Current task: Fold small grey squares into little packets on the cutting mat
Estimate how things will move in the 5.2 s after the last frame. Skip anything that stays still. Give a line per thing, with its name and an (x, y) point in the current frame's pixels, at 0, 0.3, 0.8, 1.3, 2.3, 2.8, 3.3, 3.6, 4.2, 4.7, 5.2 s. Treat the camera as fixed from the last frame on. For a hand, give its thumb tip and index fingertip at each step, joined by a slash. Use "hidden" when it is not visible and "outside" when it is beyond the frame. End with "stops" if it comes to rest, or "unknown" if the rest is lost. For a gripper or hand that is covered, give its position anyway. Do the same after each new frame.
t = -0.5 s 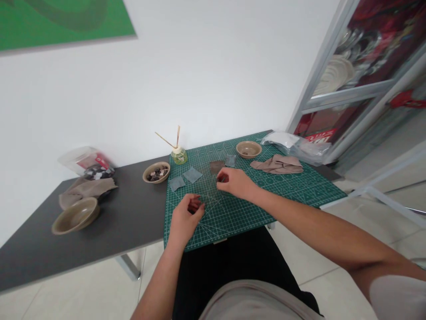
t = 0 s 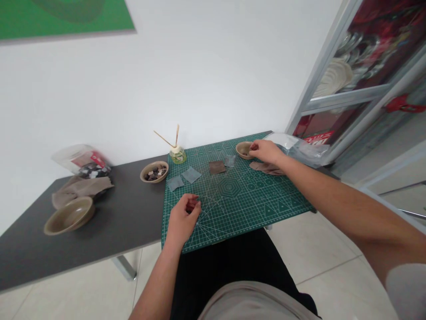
small dark brown piece: hidden hidden hidden hidden hidden hidden (143, 166) (172, 167) (202, 192) stops
left hand: (200, 202)/(199, 200) (200, 203)/(199, 200) (199, 203)/(200, 202) (198, 204)/(200, 205) (195, 204)/(197, 200) (196, 203)/(198, 198) (194, 204)/(196, 201) (192, 201)/(192, 197) (205, 198)/(206, 194) (202, 194)/(199, 190) (202, 196)/(200, 192)
right hand: (250, 152)/(250, 151) (246, 155)/(247, 155) (245, 154)/(247, 155) (201, 153)/(200, 150) (144, 176)/(147, 172) (146, 180)/(148, 176) (141, 171)/(143, 168) (166, 174)/(174, 168) (203, 196)/(204, 194) (220, 164)/(219, 160) (222, 164)/(221, 159)

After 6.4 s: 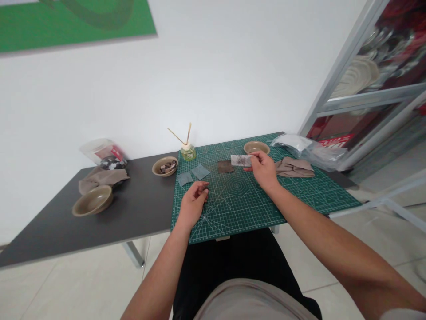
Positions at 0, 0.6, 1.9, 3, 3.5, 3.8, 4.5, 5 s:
grey sandpaper square: (241, 160) (217, 183) (223, 179) (209, 186) (208, 189) stops
left hand: (208, 190)/(209, 186) (205, 188)/(208, 186) (207, 188)/(202, 185) (209, 190)/(207, 189) (207, 195)/(207, 192) (207, 194)/(206, 195) (207, 190)/(206, 190) (208, 192)/(206, 191)
right hand: (251, 156)/(246, 156) (224, 176)/(222, 175) (224, 185)/(223, 183) (217, 189)/(209, 186) (214, 193)/(203, 187) stops

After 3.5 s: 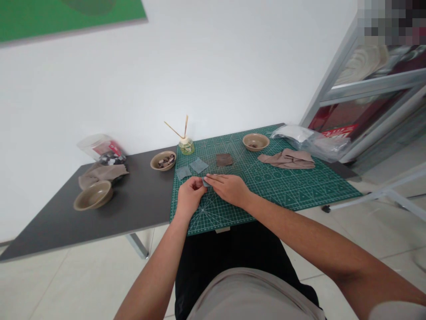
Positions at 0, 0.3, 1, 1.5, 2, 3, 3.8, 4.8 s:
right hand: (213, 186)/(202, 181) (213, 186)/(202, 181) (213, 185)/(203, 178) (213, 186)/(202, 179) (213, 185)/(203, 179) (213, 186)/(203, 178) (213, 186)/(202, 178) (215, 181)/(210, 174)

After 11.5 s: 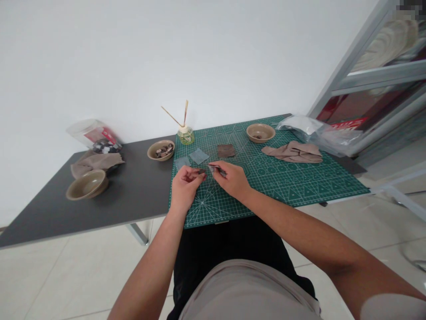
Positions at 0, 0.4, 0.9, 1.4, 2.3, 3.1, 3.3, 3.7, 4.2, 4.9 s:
left hand: (205, 175)/(198, 174) (209, 177)/(205, 170) (208, 176)/(206, 172) (208, 177)/(207, 174) (205, 176)/(204, 171) (206, 178)/(207, 175) (207, 178)/(207, 174) (207, 178)/(206, 174) (207, 178)/(206, 175) (206, 179)/(206, 178)
right hand: (215, 171)/(207, 166) (215, 171)/(208, 169) (212, 174)/(206, 173) (208, 175)/(208, 173) (209, 174)/(211, 177) (208, 176)/(209, 176) (208, 175)/(211, 177) (208, 176)/(206, 175) stops

